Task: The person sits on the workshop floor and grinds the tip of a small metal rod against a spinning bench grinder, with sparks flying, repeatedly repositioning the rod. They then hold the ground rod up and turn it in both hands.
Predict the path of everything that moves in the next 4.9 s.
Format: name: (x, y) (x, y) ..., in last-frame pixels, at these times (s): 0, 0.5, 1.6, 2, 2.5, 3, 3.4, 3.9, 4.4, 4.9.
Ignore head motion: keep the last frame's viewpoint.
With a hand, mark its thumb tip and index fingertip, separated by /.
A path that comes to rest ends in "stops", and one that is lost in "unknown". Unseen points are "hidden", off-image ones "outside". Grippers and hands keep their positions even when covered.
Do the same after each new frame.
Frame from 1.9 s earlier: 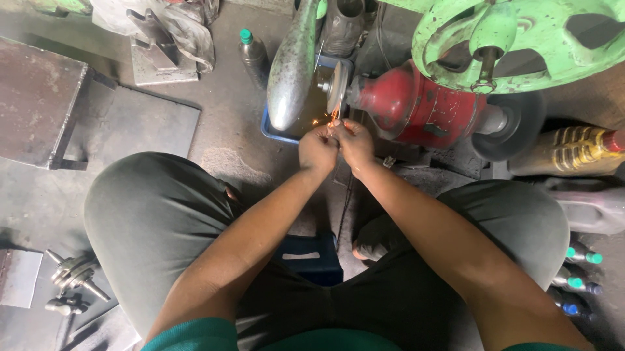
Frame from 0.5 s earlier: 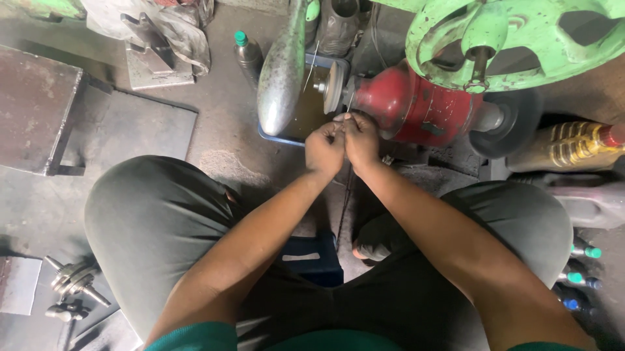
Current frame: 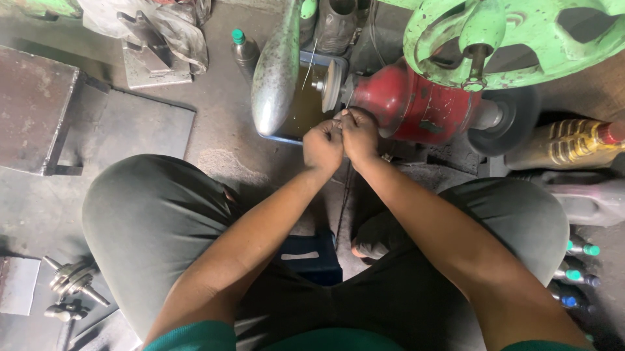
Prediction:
thin pointed metal rod: (347, 107) (345, 110) (345, 109) (345, 110) (344, 110) (337, 109) (334, 110) (334, 110) (336, 113) (335, 170)
left hand: (338, 123)/(342, 125) (337, 121)/(340, 123) (335, 123)/(338, 125) (336, 123)/(338, 128) (338, 122)/(339, 131) (333, 131)/(336, 133) (331, 131)/(333, 135) (332, 134)/(332, 139) (328, 135)/(331, 138) (334, 176)/(323, 180)
right hand: (345, 111)/(336, 123) (344, 112)/(336, 121) (344, 111)/(339, 121) (344, 110)/(340, 120) (347, 110)/(342, 121) (336, 118)/(333, 123) (333, 120)/(331, 126) (332, 120)/(329, 127) (331, 122)/(330, 129) (370, 164)/(379, 155)

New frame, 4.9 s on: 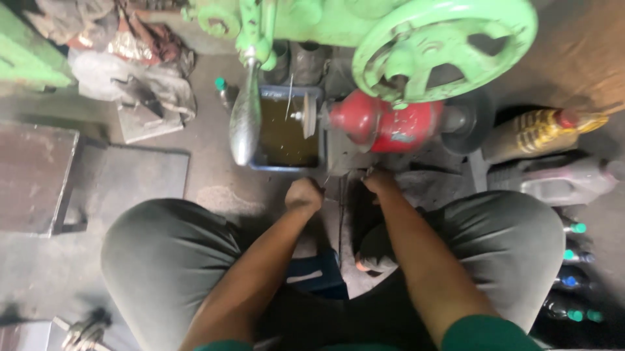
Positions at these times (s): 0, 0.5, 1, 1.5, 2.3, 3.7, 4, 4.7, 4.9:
thin pointed metal rod: (326, 182) (333, 174) (317, 176) (407, 119) (355, 146) (350, 146) (355, 141) (357, 144) (365, 142)
left hand: (326, 188)/(316, 194) (327, 183)/(326, 185) (319, 186)/(313, 187) (278, 140)/(285, 147) (285, 140)/(279, 137) (286, 145)/(280, 140) (285, 144)/(279, 139) (279, 146)/(273, 142) (281, 146)/(273, 144)
right hand: (359, 174)/(367, 165) (371, 184)/(373, 180) (331, 185)/(321, 165) (414, 132)/(400, 118) (358, 148)/(363, 137) (354, 148)/(358, 136) (361, 149)/(363, 141) (359, 147)/(364, 138) (371, 142)/(378, 141)

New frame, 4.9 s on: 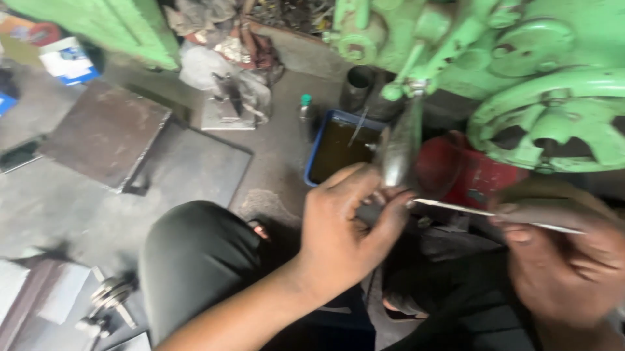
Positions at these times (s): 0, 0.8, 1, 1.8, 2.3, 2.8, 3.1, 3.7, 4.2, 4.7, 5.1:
thin pointed metal rod: (496, 215) (487, 226) (496, 233) (492, 234) (487, 230) (499, 206) (311, 207) (166, 231) (359, 192) (389, 211) (386, 166)
small steel crankshaft: (107, 298) (107, 298) (107, 298) (107, 298) (107, 298) (107, 298) (107, 298) (144, 331) (228, 203) (333, 52) (333, 50)
left hand: (403, 199)/(394, 194) (401, 200)/(396, 193) (403, 201)/(399, 194) (403, 200)/(399, 194) (405, 200)/(399, 194) (397, 205)/(390, 202) (148, 273)/(151, 265) (170, 328)/(161, 340) (228, 221)/(223, 222) (321, 47)/(321, 41) (289, 73)/(284, 62)
right hand: (507, 219)/(511, 218) (489, 230)/(496, 221) (504, 237)/(508, 224) (497, 232)/(503, 223) (491, 233)/(496, 227) (509, 229)/(498, 227) (344, 217)/(329, 214) (178, 225)/(164, 219) (368, 194)/(361, 189) (396, 213)/(385, 207) (401, 169)/(393, 165)

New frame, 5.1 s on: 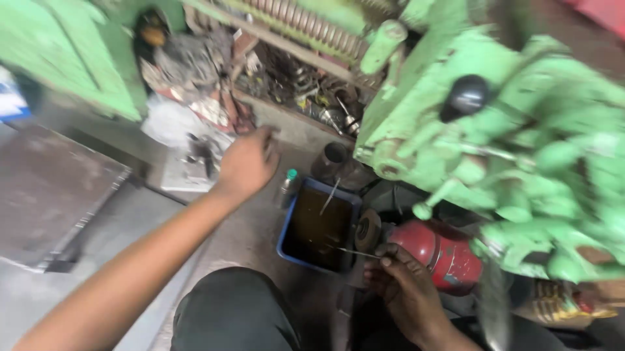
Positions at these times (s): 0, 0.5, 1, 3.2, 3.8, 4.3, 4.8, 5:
thin pointed metal rod: (371, 255) outside outside hidden outside outside outside outside
left hand: (278, 147)/(273, 133) outside outside outside outside outside outside outside
right hand: (388, 262)/(378, 255) outside outside unknown

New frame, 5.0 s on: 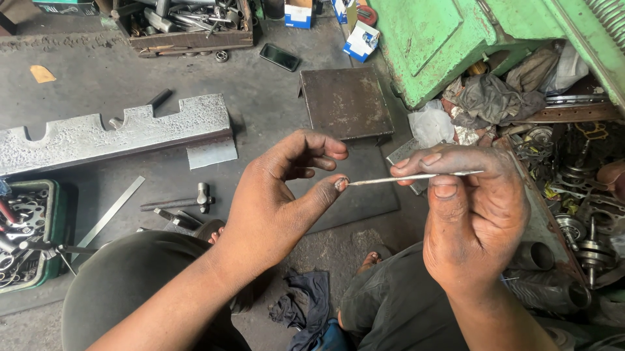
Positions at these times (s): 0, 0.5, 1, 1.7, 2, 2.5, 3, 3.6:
right hand: (441, 177)/(437, 170) (433, 181)/(428, 174) (436, 185)/(416, 171) (446, 186)/(424, 184) (446, 187)/(424, 183) (438, 182)/(424, 170) (453, 181)/(438, 167) (449, 186)/(430, 176)

